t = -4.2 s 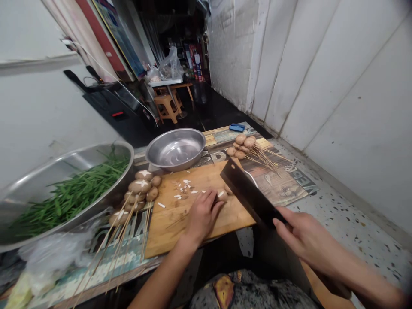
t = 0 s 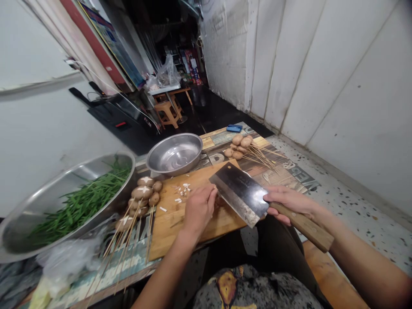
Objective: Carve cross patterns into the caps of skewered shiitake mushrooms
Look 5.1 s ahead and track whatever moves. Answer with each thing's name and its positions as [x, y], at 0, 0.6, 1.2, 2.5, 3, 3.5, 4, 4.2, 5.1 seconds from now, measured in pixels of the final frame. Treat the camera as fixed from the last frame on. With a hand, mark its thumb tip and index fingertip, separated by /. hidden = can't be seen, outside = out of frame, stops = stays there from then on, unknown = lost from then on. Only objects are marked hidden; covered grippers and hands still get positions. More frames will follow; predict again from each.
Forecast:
cleaver with wooden handle: [246, 197] [266, 186] [270, 203] [261, 206] [258, 203] [252, 205] [249, 215] [248, 214] [240, 208]
skewer of two shiitake mushrooms: [218, 197] [218, 197] [229, 190] [222, 195] [223, 194] [227, 195] stops
left hand: [215, 190]/[218, 188] [185, 189]/[188, 192] [233, 194]/[231, 186] [228, 196]/[227, 190] [228, 196]/[227, 192] [231, 199]/[230, 197] [231, 201]/[232, 199] stops
right hand: [260, 198]/[267, 204] [276, 198]/[285, 204] [281, 217]/[291, 222] [276, 216]/[285, 224] [270, 210]/[277, 215] [282, 234]/[272, 224] [284, 251]/[266, 228] [281, 251]/[265, 230] [265, 248]/[251, 224]

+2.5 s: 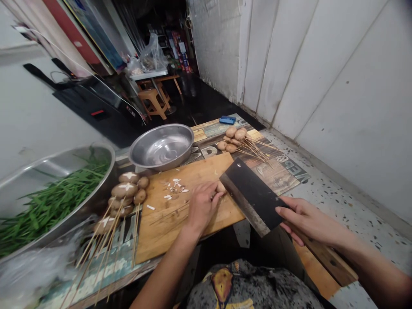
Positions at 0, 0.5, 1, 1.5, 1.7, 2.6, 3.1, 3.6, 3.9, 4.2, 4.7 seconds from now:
cleaver with wooden handle: [257, 201] [254, 198] [248, 200] [245, 211] [244, 210] [235, 204] [264, 205] [267, 208] [267, 208] [263, 202] [272, 193]
left hand: [222, 191]/[221, 185] [222, 191]/[221, 187] [225, 194]/[224, 192] [225, 197]/[227, 194] [226, 197]/[227, 194] [227, 196]/[228, 195] [224, 195]/[223, 190] [223, 195]/[223, 188] [223, 195]/[224, 189] [223, 194]/[224, 186] [201, 177]/[200, 179]
right hand: [273, 211]/[282, 219] [267, 205]/[274, 210] [279, 229]/[268, 219] [281, 246]/[262, 223] [277, 246]/[261, 225] [262, 245]/[247, 220] [280, 214]/[289, 221] [282, 215]/[289, 223] [281, 216]/[286, 221] [279, 206]/[286, 211] [289, 199]/[297, 205]

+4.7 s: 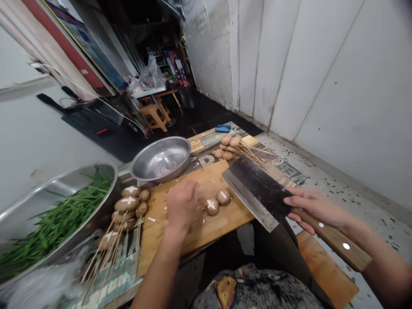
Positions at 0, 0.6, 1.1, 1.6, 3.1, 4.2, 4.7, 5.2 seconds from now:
cleaver with wooden handle: [264, 197] [237, 181] [225, 176] hidden hidden hidden [238, 168] [231, 164]
skewer of two shiitake mushrooms: [215, 204] [215, 204] hidden hidden hidden hidden [219, 183] [220, 184]
left hand: [197, 187]/[197, 188] [218, 206]/[218, 198] unknown
right hand: [279, 202]/[288, 207] [250, 201]/[247, 190] [236, 200]/[235, 193] [393, 221]/[402, 170] outside unknown

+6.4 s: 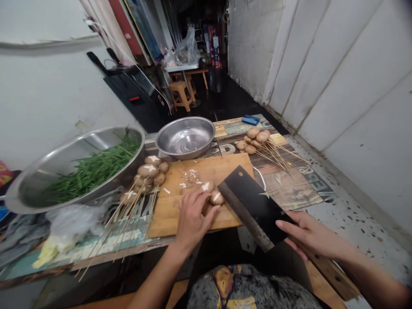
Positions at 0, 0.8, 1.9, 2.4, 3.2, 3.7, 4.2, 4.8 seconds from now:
cleaver with wooden handle: [263, 215] [262, 208] [248, 227] [241, 232] [236, 234] [251, 212] [259, 209] [257, 207]
left hand: [216, 205]/[212, 191] [215, 204]/[213, 195] [210, 205]/[213, 199] [209, 207]/[211, 198] [211, 208]/[210, 198] [217, 205]/[214, 196] stops
right hand: [272, 223]/[286, 236] [274, 215]/[291, 224] [292, 264]/[277, 263] [279, 272]/[270, 276] [267, 273]/[264, 277] [276, 240]/[278, 254] [270, 216]/[282, 228] [269, 207]/[283, 220]

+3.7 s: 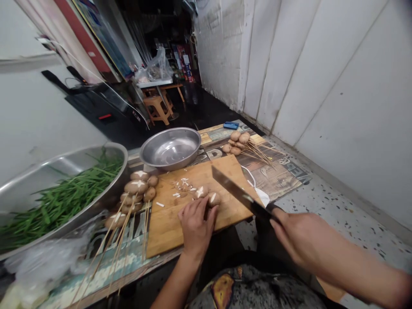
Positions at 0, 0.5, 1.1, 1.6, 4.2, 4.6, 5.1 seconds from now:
cleaver with wooden handle: [248, 201] [254, 199] [251, 198] [252, 200] [265, 207] [263, 200] [256, 182]
left hand: [215, 206]/[210, 198] [214, 206]/[210, 196] [214, 205]/[211, 196] [215, 205]/[212, 197] [219, 195]/[218, 200] [191, 191]/[194, 190] [173, 207]/[178, 199]
right hand: [273, 220]/[276, 232] [264, 203]/[275, 212] [262, 196]/[275, 205] [263, 197]/[274, 204] [272, 215]/[279, 216] [273, 204]/[284, 211] [263, 188]/[262, 197]

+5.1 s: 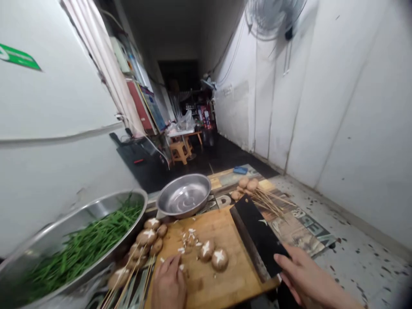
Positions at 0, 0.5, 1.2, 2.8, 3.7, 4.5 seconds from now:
cleaver with wooden handle: [263, 245] [247, 236] [235, 230] hidden [244, 231] [244, 231]
skewer of two shiitake mushrooms: [210, 254] [210, 254] [210, 254] [210, 254] [210, 254] [213, 230]
left hand: [176, 266]/[182, 256] [182, 268]/[183, 266] [179, 271]/[182, 262] unknown
right hand: [273, 254]/[273, 266] [258, 256]/[259, 245] [240, 249]/[248, 237] unknown

